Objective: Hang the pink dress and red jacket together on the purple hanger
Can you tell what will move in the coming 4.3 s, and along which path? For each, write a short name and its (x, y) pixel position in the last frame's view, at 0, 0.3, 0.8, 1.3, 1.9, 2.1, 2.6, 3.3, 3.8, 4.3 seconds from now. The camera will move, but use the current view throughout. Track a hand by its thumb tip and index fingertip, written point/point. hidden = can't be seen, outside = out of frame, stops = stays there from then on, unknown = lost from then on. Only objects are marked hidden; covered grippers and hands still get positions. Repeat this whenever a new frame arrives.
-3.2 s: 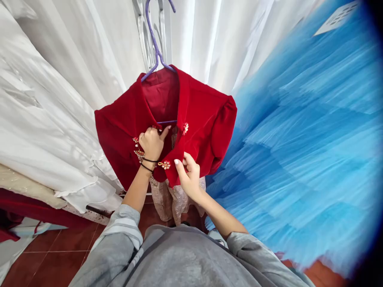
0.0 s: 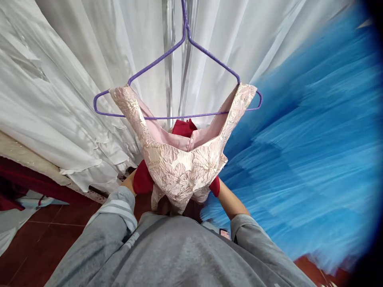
red velvet jacket: (183, 130) (181, 151) (177, 183) (175, 208) (175, 208) (175, 208) (175, 208) (175, 208) hidden hidden
pink brocade dress: (183, 167) (180, 159) (175, 153) (176, 151) (176, 156) (175, 161) (175, 174) (175, 185) (162, 167) (180, 151)
left hand: (148, 160)/(151, 166) (146, 137)/(149, 143) (154, 148)/(148, 145) (109, 113)/(95, 99) (99, 97)/(102, 107) (122, 127)/(123, 127) unknown

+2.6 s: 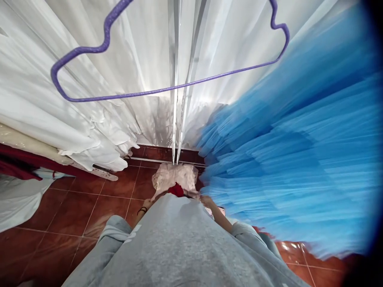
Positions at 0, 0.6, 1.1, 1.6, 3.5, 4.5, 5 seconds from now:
red velvet jacket: (176, 191) (176, 191) hidden hidden (177, 176) (210, 173) (128, 189)
pink brocade dress: (178, 160) (178, 170) (162, 160) (186, 140) stops

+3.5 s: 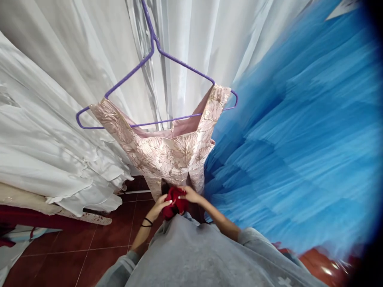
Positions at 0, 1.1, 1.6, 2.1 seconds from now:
red velvet jacket: (174, 202) (203, 190) (124, 225) (45, 156)
left hand: (175, 200)/(175, 198) (165, 193)/(165, 198) (82, 218)/(81, 210) outside
right hand: (179, 199)/(177, 192) (230, 162)/(220, 152) (128, 202)/(118, 199) (38, 78)/(40, 78)

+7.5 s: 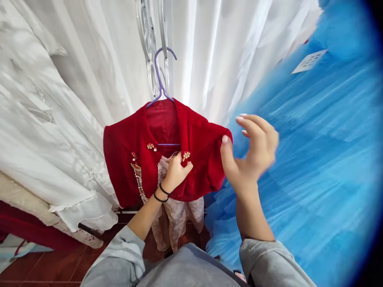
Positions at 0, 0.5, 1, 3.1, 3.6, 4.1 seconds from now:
red velvet jacket: (168, 147) (163, 146) (166, 145) hidden hidden (154, 250)
pink brocade dress: (177, 214) (177, 214) (177, 214) hidden (164, 179) (167, 181)
left hand: (187, 159)/(187, 156) (155, 150)/(140, 144) (158, 145)/(159, 143) unknown
right hand: (220, 140)/(220, 121) (182, 150)/(192, 144) (157, 155)/(164, 157) unknown

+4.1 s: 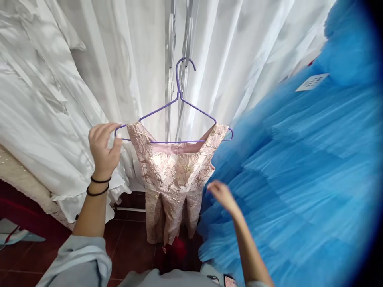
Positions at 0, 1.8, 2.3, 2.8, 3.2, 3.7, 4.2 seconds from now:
pink brocade dress: (175, 179) hidden (165, 227) (164, 224) (159, 206) (160, 189) (186, 178)

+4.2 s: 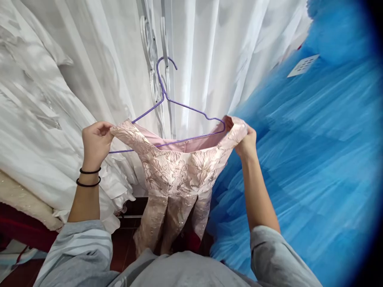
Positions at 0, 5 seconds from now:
red velvet jacket: (191, 241) (172, 192)
pink brocade dress: (178, 182) (151, 162)
left hand: (119, 128)/(115, 130) (142, 184)/(149, 180)
right hand: (230, 125)/(228, 120) (198, 158)/(197, 155)

